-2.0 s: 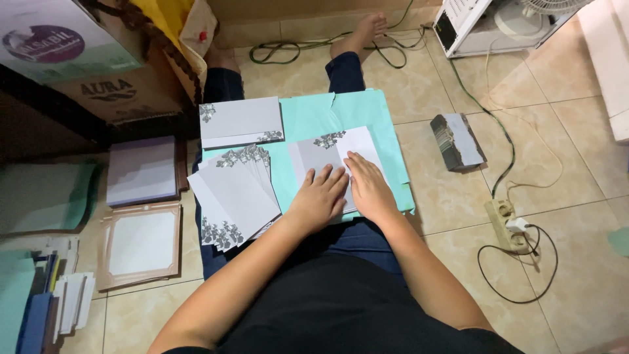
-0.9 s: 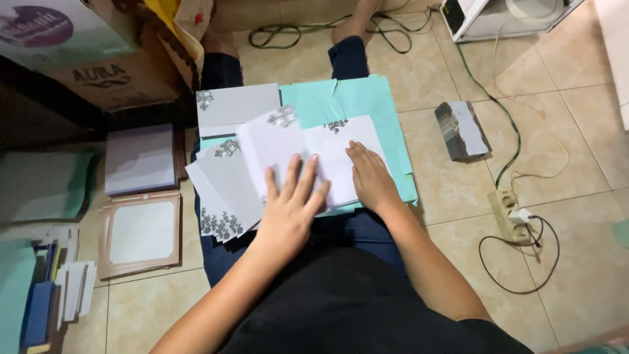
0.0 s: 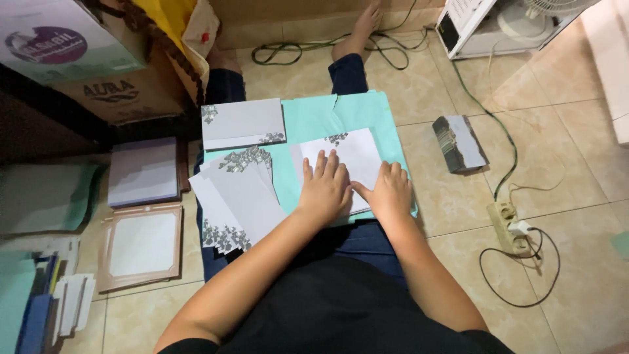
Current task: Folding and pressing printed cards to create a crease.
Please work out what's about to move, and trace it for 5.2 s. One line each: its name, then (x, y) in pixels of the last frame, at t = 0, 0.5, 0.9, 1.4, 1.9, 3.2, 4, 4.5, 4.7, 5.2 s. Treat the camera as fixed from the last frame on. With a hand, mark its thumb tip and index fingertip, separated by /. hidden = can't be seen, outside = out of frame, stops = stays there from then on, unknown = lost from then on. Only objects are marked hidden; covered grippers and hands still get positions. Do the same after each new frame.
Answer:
grey floral printed card: (339, 173) (338, 174) (329, 175) (325, 176) (322, 182) (323, 181) (327, 178) (325, 177) stops
left hand: (351, 188)/(342, 165) (344, 179)/(338, 160) (343, 166)/(338, 162) (327, 170)/(329, 154) (332, 170)/(333, 148) (332, 174)/(332, 151) (348, 224)/(349, 185) (347, 220)/(353, 193) (346, 220)/(347, 199) (321, 212)/(346, 179)
right hand: (352, 187)/(384, 166) (363, 181)/(372, 159) (353, 194)/(345, 168) (345, 189)/(335, 166) (348, 191)/(336, 169) (354, 199)/(346, 175) (368, 158)/(356, 161) (375, 157)/(357, 162) (375, 158)/(357, 163) (368, 160)/(354, 165)

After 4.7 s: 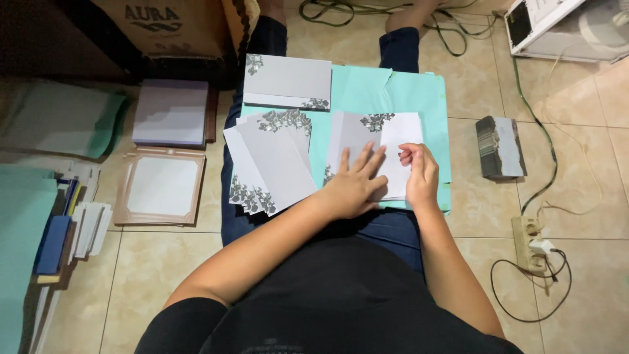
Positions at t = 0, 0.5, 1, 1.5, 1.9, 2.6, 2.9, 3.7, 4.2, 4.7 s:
grey floral printed card: (356, 156) (359, 159) (280, 155) hidden hidden hidden hidden hidden hidden hidden
loose bunch of folded floral cards: (269, 162) (269, 162) (269, 162) (248, 165) (219, 141) (384, 152) (386, 158) (395, 156) (388, 152) (389, 156)
left hand: (371, 206)/(378, 185) (350, 192)/(387, 164) (308, 177)/(283, 141) (245, 164)/(235, 167) (234, 158)/(207, 147) (349, 160)/(336, 118) (350, 161)/(343, 124) (360, 156)/(349, 141) (357, 158)/(349, 143) (355, 160)/(352, 145)
right hand: (422, 149)/(399, 150) (414, 150)/(395, 151) (342, 157)/(343, 140) (272, 151)/(274, 131) (273, 178)/(277, 134) (403, 172)/(416, 152) (402, 169)/(418, 146) (414, 169)/(423, 154) (399, 170)/(409, 154) (362, 154)/(366, 135)

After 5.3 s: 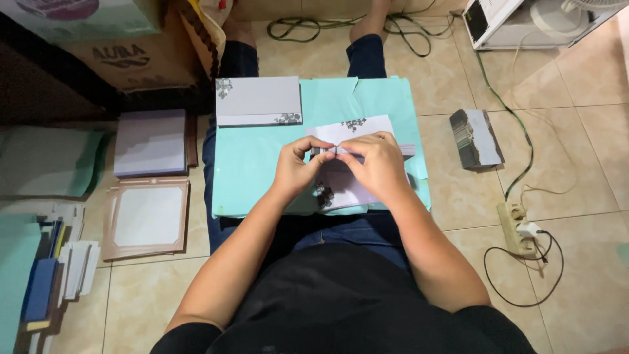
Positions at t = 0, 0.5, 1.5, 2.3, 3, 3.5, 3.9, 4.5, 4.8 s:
loose bunch of folded floral cards: (359, 152) (360, 152) (373, 129) (354, 151) (255, 96) (252, 93) (252, 90) hidden hidden
neat stack of folded floral cards: (258, 101) (258, 101) (258, 101) (258, 101) (258, 101) (252, 99) (250, 95) (248, 98) (246, 105)
left hand: (335, 157)/(331, 148) (332, 156)/(329, 146) (349, 166)/(338, 158) (308, 159)/(310, 147) (229, 110)/(203, 90) (236, 123)/(203, 93) (243, 120)/(203, 93) (219, 116)/(207, 93) (218, 125)/(206, 94)
right hand: (341, 157)/(339, 147) (372, 150)/(370, 142) (405, 131)/(408, 116) (378, 158)/(386, 163) (290, 103)/(289, 92) (279, 124)/(296, 85) (274, 120)/(301, 85) (282, 103)/(289, 74) (285, 114)/(282, 86)

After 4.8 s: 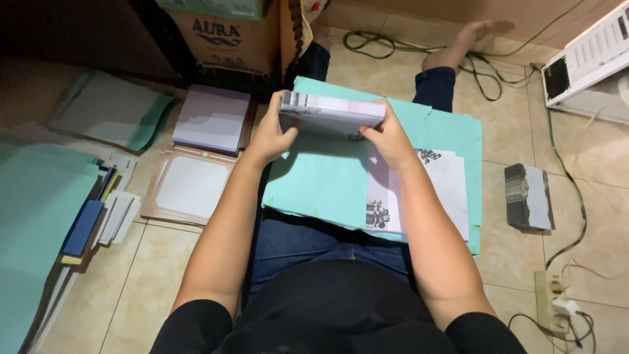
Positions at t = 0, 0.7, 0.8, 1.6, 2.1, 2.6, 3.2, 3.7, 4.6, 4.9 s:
neat stack of folded floral cards: (332, 113) (333, 111) (336, 108) (334, 98) (398, 15) stops
mint green paper-covered board: (378, 162) (378, 162) (378, 162) (378, 162) (373, 163) (399, 144) (438, 91) (400, 79) (386, 87) (390, 76)
left hand: (296, 123)/(295, 93) (306, 123)/(299, 97) (306, 119)/(297, 96) (302, 95)/(281, 89) (290, 141)/(284, 137) (301, 126)/(302, 110) (337, 73)/(337, 60) (316, 73)/(309, 64) (301, 68)/(294, 75) (302, 64)/(294, 70)
right hand: (359, 129)/(365, 102) (353, 131)/(367, 105) (355, 124)/(369, 100) (414, 120)/(429, 111) (460, 195)/(471, 184) (506, 188)/(505, 179) (563, 126)/(555, 126) (500, 98)/(499, 100) (466, 108)/(476, 102) (471, 95)/(479, 91)

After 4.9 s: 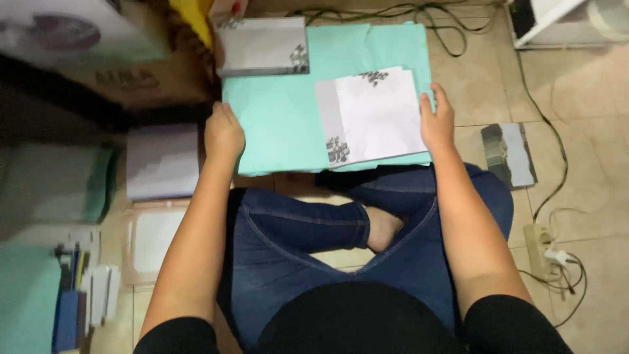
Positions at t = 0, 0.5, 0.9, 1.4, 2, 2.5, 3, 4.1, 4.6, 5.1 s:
mint green paper-covered board: (327, 96) (320, 109) (319, 113) (326, 151) (332, 154) (345, 168) (340, 189) (335, 198) stops
stack of unfolded floral cards: (371, 116) (371, 116) (371, 116) (371, 116) (371, 116) (371, 116) (371, 116) (387, 215) (382, 220) (392, 227)
left hand: (224, 106)/(220, 108) (218, 112)/(219, 115) (221, 117)/(219, 117) (219, 156)/(216, 153) (212, 158)/(211, 157) (214, 161)/(215, 157) (222, 163)/(225, 161) (361, 226)/(346, 194) (351, 203)/(328, 179) (352, 210)/(353, 191)
right hand: (422, 95)/(431, 85) (422, 107)/(422, 99) (429, 112)/(424, 104) (439, 147)/(433, 131) (449, 144)/(445, 130) (473, 179)/(474, 158) (454, 203)/(454, 185) (409, 202)/(426, 177) (398, 216)/(426, 190) (423, 219)/(437, 201)

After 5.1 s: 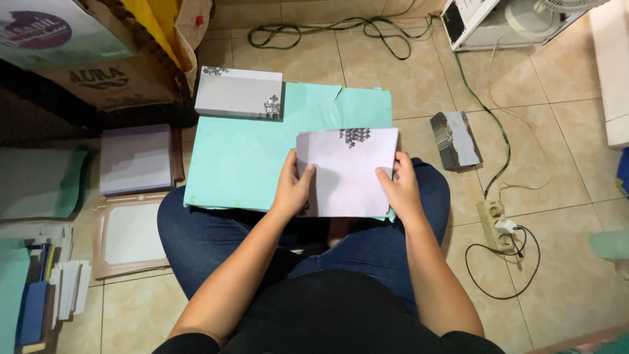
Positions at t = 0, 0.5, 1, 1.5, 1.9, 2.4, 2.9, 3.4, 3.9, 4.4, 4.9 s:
stack of unfolded floral cards: (346, 172) (359, 177) (351, 170) (345, 171) stops
grey floral printed card: hidden hidden hidden (345, 169) (344, 169) (326, 171) stops
left hand: (312, 164)/(311, 149) (322, 184)/(314, 174) (318, 169)/(306, 143) (348, 179)/(349, 154) (338, 166)/(341, 150) (341, 174)/(342, 149) (339, 172)/(340, 147) (340, 170)/(337, 145) (337, 169)/(335, 144) (337, 168)/(334, 143) (343, 158)/(345, 135)
right hand: (376, 171)/(387, 155) (377, 189)/(386, 172) (375, 174)/(381, 161) (372, 179)/(389, 158) (354, 183)/(348, 169) (354, 181)/(345, 158) (351, 163)/(345, 140) (354, 191)/(346, 167) (353, 178)/(346, 153) (350, 155)/(346, 133) (352, 188)/(349, 162)

